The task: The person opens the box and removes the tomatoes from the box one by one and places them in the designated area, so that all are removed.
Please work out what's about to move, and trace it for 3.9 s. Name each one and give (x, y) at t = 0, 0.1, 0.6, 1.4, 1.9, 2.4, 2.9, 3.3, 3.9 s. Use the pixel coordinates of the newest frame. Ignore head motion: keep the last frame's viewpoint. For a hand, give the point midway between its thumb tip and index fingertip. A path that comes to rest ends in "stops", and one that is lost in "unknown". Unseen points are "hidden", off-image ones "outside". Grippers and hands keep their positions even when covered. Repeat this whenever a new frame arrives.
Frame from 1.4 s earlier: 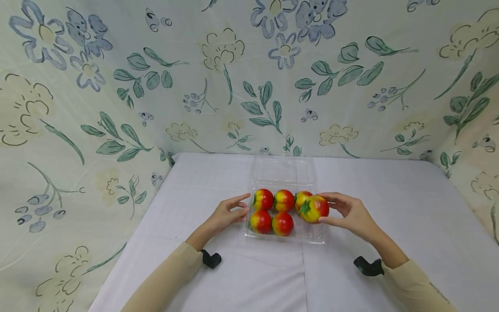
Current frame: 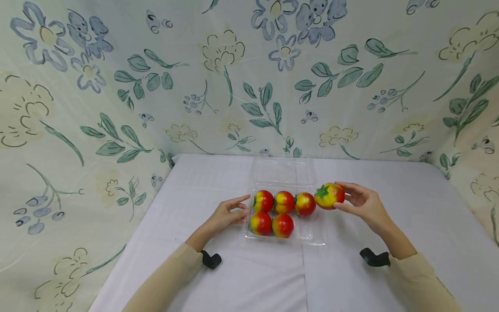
red and yellow tomato: (329, 196) (330, 195) (333, 192) (339, 186) (340, 182) stops
right hand: (340, 194) (341, 194) (345, 190) (350, 184) (353, 180) (351, 176) (350, 176) stops

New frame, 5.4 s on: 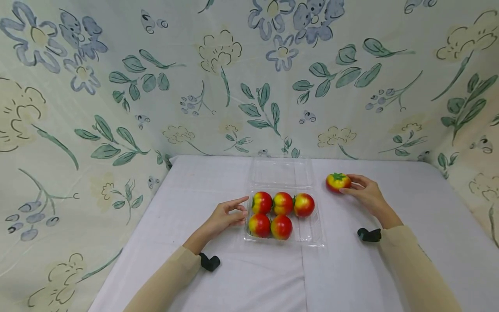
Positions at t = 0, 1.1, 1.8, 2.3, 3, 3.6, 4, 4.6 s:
right hand: (349, 182) (351, 184) (356, 183) (363, 182) (364, 178) (352, 185) (343, 194) (328, 202)

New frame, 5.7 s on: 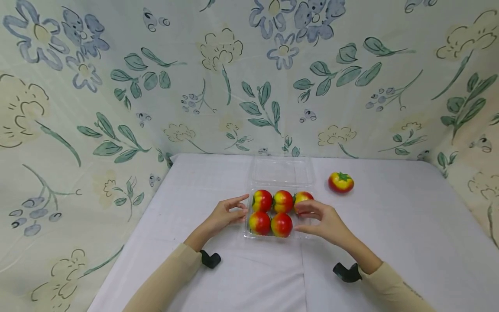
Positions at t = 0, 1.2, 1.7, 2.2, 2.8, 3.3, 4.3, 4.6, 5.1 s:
red and yellow tomato: (281, 224) (281, 224) (282, 224) (282, 224) (282, 224) (283, 222) (288, 217) (291, 215) (296, 212)
right hand: (299, 218) (284, 223) (283, 224) (282, 225) (283, 225) (285, 223) (294, 216) (298, 214) (304, 210)

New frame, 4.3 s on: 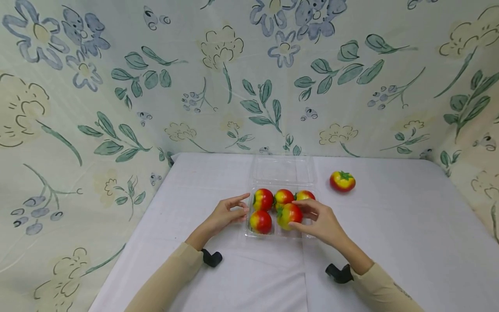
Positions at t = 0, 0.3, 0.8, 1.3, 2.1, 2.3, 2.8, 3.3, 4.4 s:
red and yellow tomato: (289, 216) (292, 214) (297, 211) (303, 206) (315, 200) (318, 200) (324, 197) (332, 194) (346, 188)
right hand: (295, 215) (299, 213) (305, 209) (313, 205) (326, 199) (329, 198) (336, 196) (343, 194) (357, 190)

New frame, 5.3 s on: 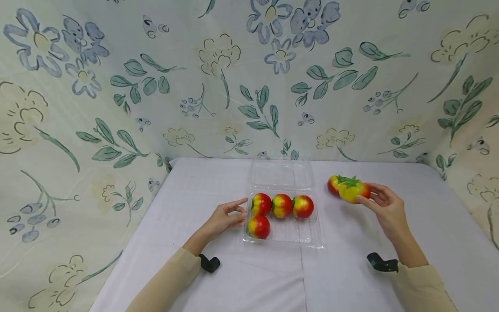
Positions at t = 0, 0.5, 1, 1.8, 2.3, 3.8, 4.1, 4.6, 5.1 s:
red and yellow tomato: (354, 191) (359, 189) (365, 188) (368, 187) stops
right hand: (366, 191) (372, 190) (377, 188) (383, 187) (384, 186) (385, 184) (383, 183) stops

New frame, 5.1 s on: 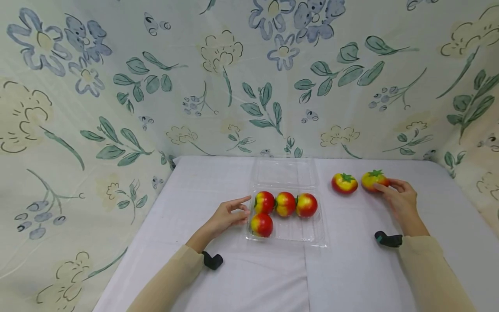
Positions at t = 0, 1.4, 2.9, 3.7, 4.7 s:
right hand: (386, 180) (385, 185) (388, 188) (388, 180) (364, 185)

